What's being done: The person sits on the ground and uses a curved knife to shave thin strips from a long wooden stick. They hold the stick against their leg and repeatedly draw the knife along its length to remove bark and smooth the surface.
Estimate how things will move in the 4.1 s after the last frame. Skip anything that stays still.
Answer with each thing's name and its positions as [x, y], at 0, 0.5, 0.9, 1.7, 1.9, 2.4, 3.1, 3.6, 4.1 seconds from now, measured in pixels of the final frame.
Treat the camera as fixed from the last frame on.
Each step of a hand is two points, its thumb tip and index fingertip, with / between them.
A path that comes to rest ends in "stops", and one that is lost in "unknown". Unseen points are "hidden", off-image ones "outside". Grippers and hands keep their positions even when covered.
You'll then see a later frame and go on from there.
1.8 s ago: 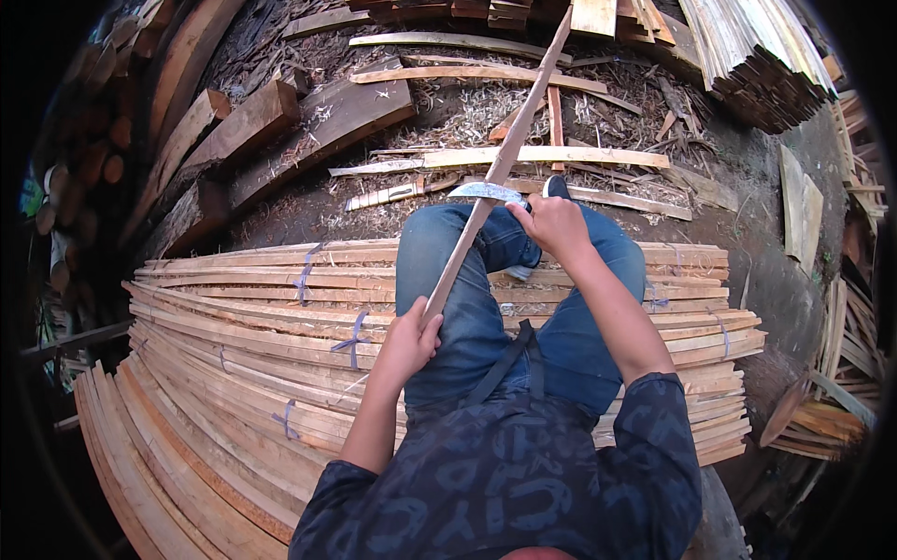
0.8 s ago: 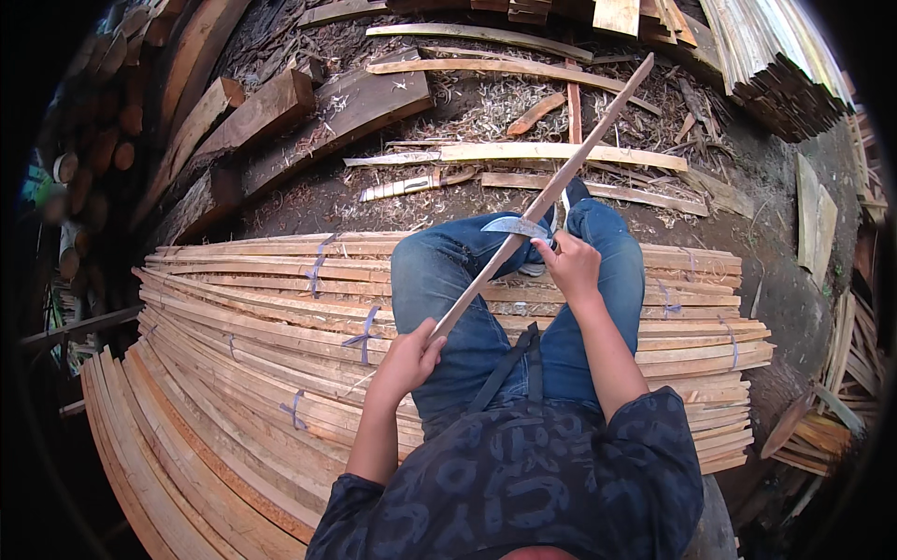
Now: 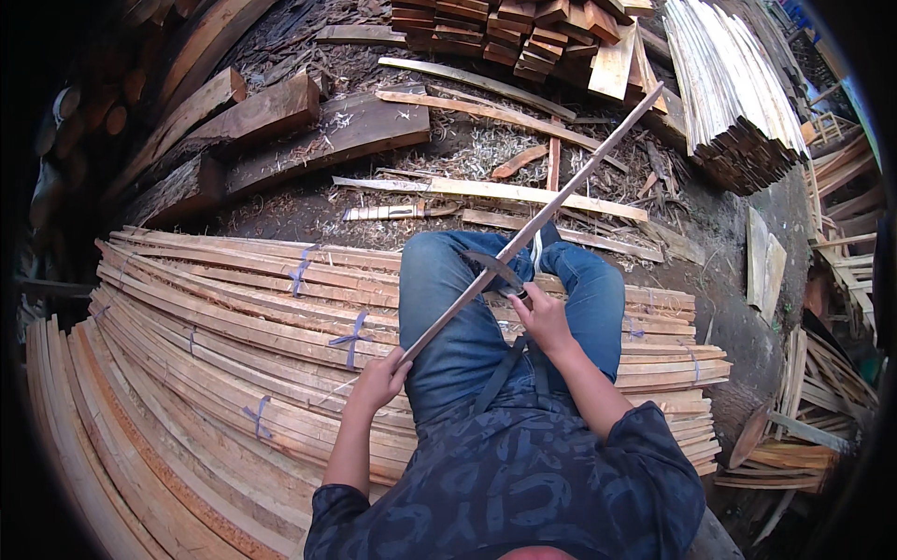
long wooden stick: [535, 225] [530, 227] [530, 225] [523, 222] [520, 222] [519, 223] [514, 231] [497, 239] [504, 240]
curved knife: [507, 276] [484, 302] [484, 302] [516, 260] [519, 256] [514, 259] [570, 221] [567, 262] [510, 266]
right hand: [511, 297]/[521, 290] [492, 329]/[494, 331] [490, 322]/[495, 325] [508, 285]/[516, 288] [528, 276]/[523, 288] [506, 285]/[513, 288] [561, 236]/[556, 251] [573, 274]/[556, 275] [517, 287]/[516, 262]

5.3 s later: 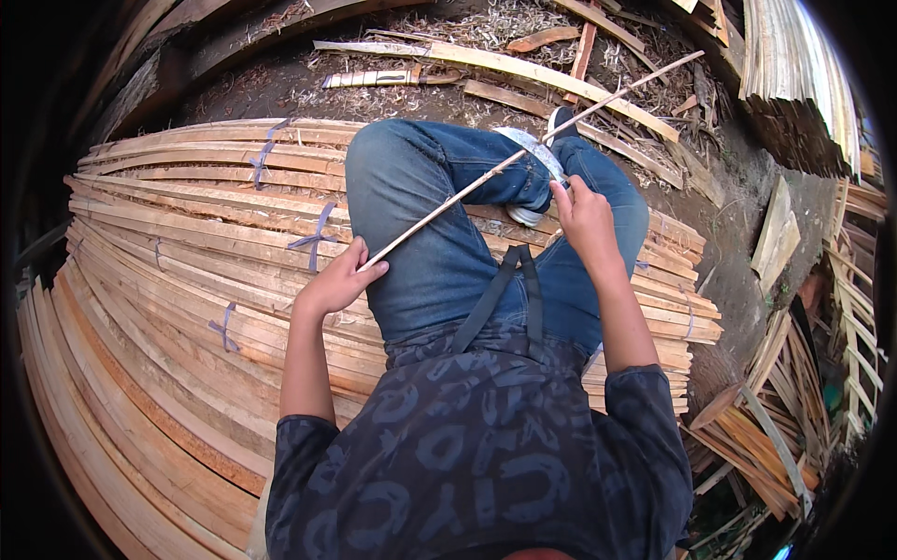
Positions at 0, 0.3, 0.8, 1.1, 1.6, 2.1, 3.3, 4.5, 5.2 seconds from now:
curved knife: [548, 161] [524, 166] [505, 190] [506, 200] [530, 175] [561, 164] [553, 171] stops
right hand: [553, 185]/[569, 197] [526, 197]/[542, 201] [516, 216]/[538, 219] [515, 227]/[529, 228] [535, 206]/[544, 203] [565, 189]/[577, 195] [559, 194]/[563, 194] [544, 197]/[548, 196] [556, 197]/[558, 198]

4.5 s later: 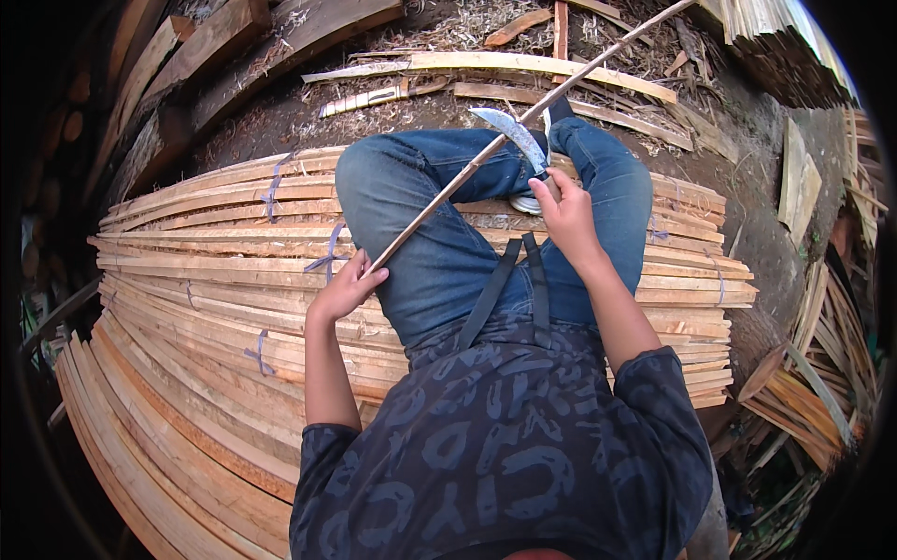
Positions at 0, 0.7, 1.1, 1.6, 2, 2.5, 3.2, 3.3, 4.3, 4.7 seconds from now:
long wooden stick: [514, 127] [512, 128] [520, 127] [520, 130] [511, 134] [456, 151] [439, 174] [441, 178] stops
curved knife: [530, 147] [535, 147] [575, 130] [546, 143] [500, 185] [474, 209] [458, 228] [474, 196] [498, 159] [464, 205]
left hand: [388, 270]/[369, 275] [389, 271]/[368, 275] [388, 272]/[369, 272] [390, 272]/[368, 276] [397, 272]/[368, 275] [418, 281]/[379, 270] [410, 292]/[387, 275] stops
right hand: [531, 181]/[537, 180] [545, 179]/[548, 180] [569, 172]/[574, 171] [557, 183]/[560, 182] [506, 230]/[514, 218] [502, 242]/[502, 221] [481, 235]/[495, 221] [493, 214]/[506, 202] [512, 192]/[518, 192] [487, 222]/[501, 214]

